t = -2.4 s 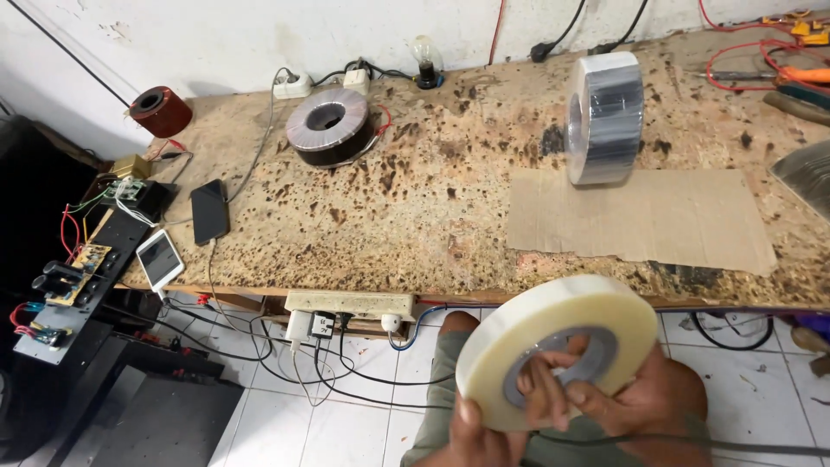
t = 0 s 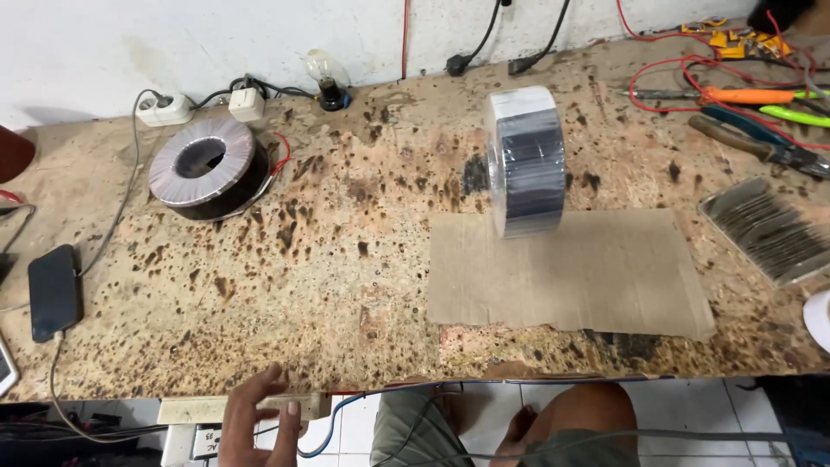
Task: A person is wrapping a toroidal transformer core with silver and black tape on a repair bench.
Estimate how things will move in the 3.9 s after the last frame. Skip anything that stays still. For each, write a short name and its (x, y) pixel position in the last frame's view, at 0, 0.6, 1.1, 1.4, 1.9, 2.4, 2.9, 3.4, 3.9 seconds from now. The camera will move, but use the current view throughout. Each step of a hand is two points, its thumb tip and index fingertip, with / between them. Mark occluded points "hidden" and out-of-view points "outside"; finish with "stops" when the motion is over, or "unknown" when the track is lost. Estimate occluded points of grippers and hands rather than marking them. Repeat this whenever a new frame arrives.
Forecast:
silver wrapped toroidal core: (525, 162) (520, 162) (520, 135) (521, 145) (527, 155) (542, 124) (556, 118) (498, 165) (397, 201)
left hand: (294, 400)/(278, 365) (405, 326)/(385, 293) (405, 325)/(386, 294) (408, 326)/(388, 294) (473, 227)/(454, 183) (559, 131)/(515, 75) (576, 108)/(533, 63) (451, 218)/(418, 162) (315, 230)/(295, 189)
right hand: (767, 229)/(822, 199) (520, 193)/(567, 137) (513, 132)/(535, 89) (522, 149)/(545, 93) (518, 155)/(548, 143) (567, 156)/(562, 129) (603, 144)/(576, 128) (566, 147)/(552, 114) (442, 230)/(438, 183)

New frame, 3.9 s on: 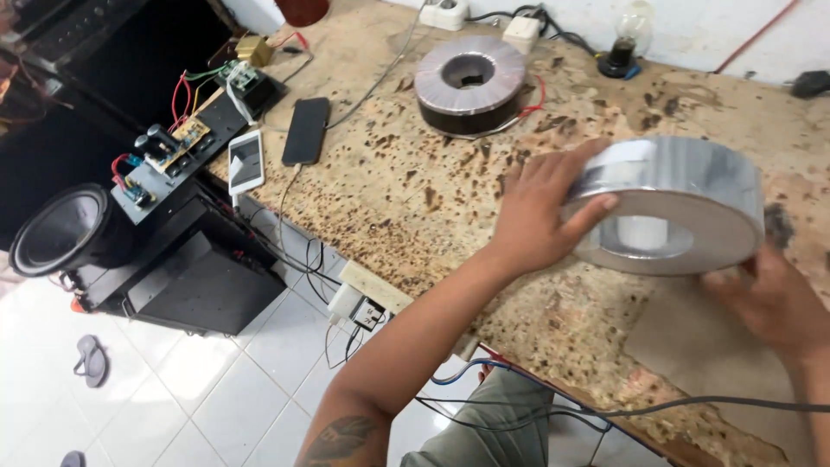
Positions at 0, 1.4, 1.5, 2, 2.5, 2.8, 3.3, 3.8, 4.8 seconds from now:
silver wrapped toroidal core: (667, 208) (381, 204) (374, 230) (366, 253) (368, 178) (359, 179) stops
left hand: (611, 199)/(605, 147) (272, 151)/(323, 147) (275, 185)/(309, 166) (270, 254)/(286, 218) (262, 179)/(279, 173) (321, 189)/(325, 175) (351, 195)/(361, 181) (357, 226)/(359, 206) (368, 234)/(359, 189)
right hand: (714, 266)/(727, 212) (381, 158)/(384, 195) (381, 197)/(378, 211) (353, 284)/(355, 283) (339, 192)/(347, 201) (405, 173)/(389, 172) unknown

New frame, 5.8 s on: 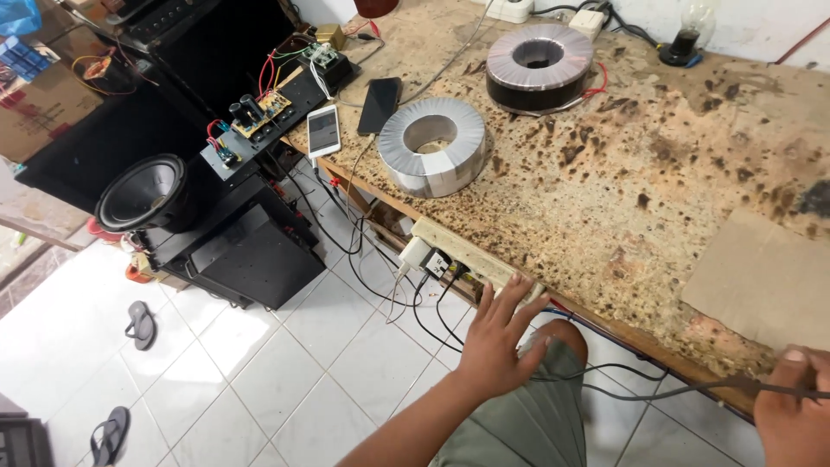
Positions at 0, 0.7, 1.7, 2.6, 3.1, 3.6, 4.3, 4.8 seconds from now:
black-banded toroidal transformer with red leads: (539, 67) (539, 67) (548, 73) (547, 70) (557, 76) (625, 88) (743, 182) (727, 203)
left hand: (548, 336)/(548, 296) (578, 127)/(556, 78) (594, 106)/(561, 77) (550, 145)/(530, 127) (537, 141)/(519, 123) (586, 67)/(586, 95) (726, 247)/(758, 188) (700, 193)/(696, 154)
right hand: (785, 349)/(781, 392) (771, 356)/(793, 335) (752, 366)/(767, 354) (494, 90)/(525, 83) (505, 111)/(536, 96) (592, 125)/(638, 88) outside (751, 190)/(794, 157)

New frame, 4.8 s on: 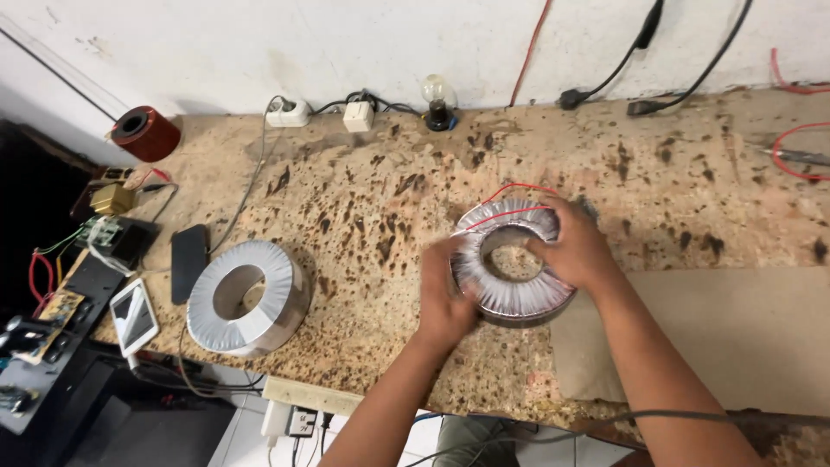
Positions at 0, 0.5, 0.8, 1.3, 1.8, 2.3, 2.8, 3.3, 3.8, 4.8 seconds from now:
black-banded toroidal transformer with red leads: (514, 261) (514, 259) (515, 257) (517, 263) (510, 264) (446, 274) (434, 239) (463, 279) (487, 323) (573, 380)
brown cardboard sheet: (700, 337) (700, 337) (700, 337) (712, 347) (716, 343) (635, 385) (643, 385) stops
left hand: (481, 280)/(466, 243) (443, 242)/(460, 228) (448, 244)/(459, 230) (546, 327)/(527, 275) (563, 322)/(518, 295) (467, 257)/(447, 268) (438, 169)/(437, 201) (474, 266)/(455, 266) (565, 372)/(496, 327) outside/(618, 429)
right hand: (527, 240)/(544, 198) (484, 284)/(500, 259) (468, 312)/(498, 276) (607, 368)/(625, 340) (603, 380)/(613, 352) (522, 372)/(526, 339) (451, 281)/(453, 243) (538, 243)/(529, 222) (482, 315)/(503, 249) (656, 380)/(624, 316)

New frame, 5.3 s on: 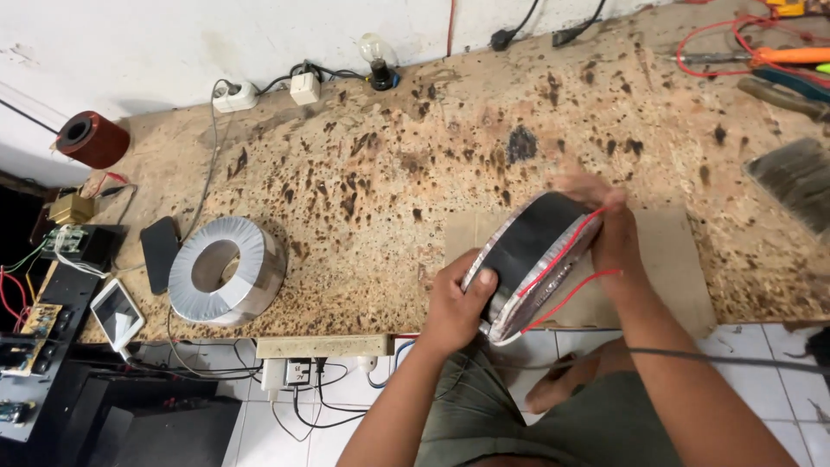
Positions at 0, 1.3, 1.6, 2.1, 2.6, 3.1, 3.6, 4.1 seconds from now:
black-banded toroidal transformer with red leads: (534, 266) (546, 214) (546, 210) (546, 209) (548, 209) (586, 209) (581, 216) (551, 248)
left hand: (495, 267)/(505, 252) (513, 155)/(528, 133) (490, 164)/(505, 144) (482, 190)/(466, 153) (499, 196)/(473, 151) (487, 191)/(521, 186) (504, 184)/(529, 188) (507, 185)/(512, 201)
right hand: (621, 198)/(578, 180) (596, 245)/(599, 222) (608, 211)/(602, 194) (630, 179)/(618, 138) (593, 162)/(579, 154) (689, 175)/(655, 172) (693, 175)/(652, 176) (638, 247)/(625, 241)

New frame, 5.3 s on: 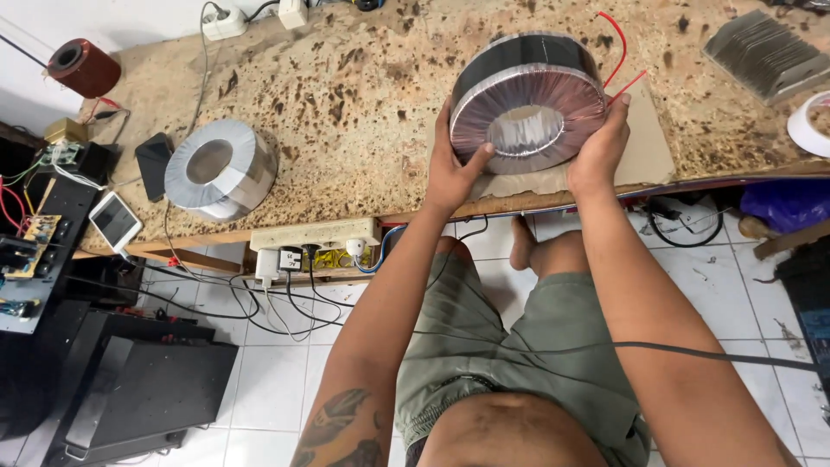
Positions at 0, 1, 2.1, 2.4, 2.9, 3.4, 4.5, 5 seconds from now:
black-banded toroidal transformer with red leads: (528, 104) (535, 99) (528, 92) (518, 86) (528, 96) (518, 86) (515, 70) (513, 75)
left hand: (487, 143)/(444, 95) (504, 153)/(454, 95) (500, 156)/(452, 91) (484, 144)/(448, 98) (487, 99)/(468, 72) (469, 89)/(450, 62) (452, 73)/(452, 35) (418, 85)/(430, 60)
right hand: (622, 89)/(582, 88) (550, 164)/(561, 137) (551, 163)/(592, 94) (520, 139)/(565, 65) (535, 152)/(558, 102) (531, 141)/(578, 82) (526, 139)/(574, 74) (530, 134)/(592, 63)

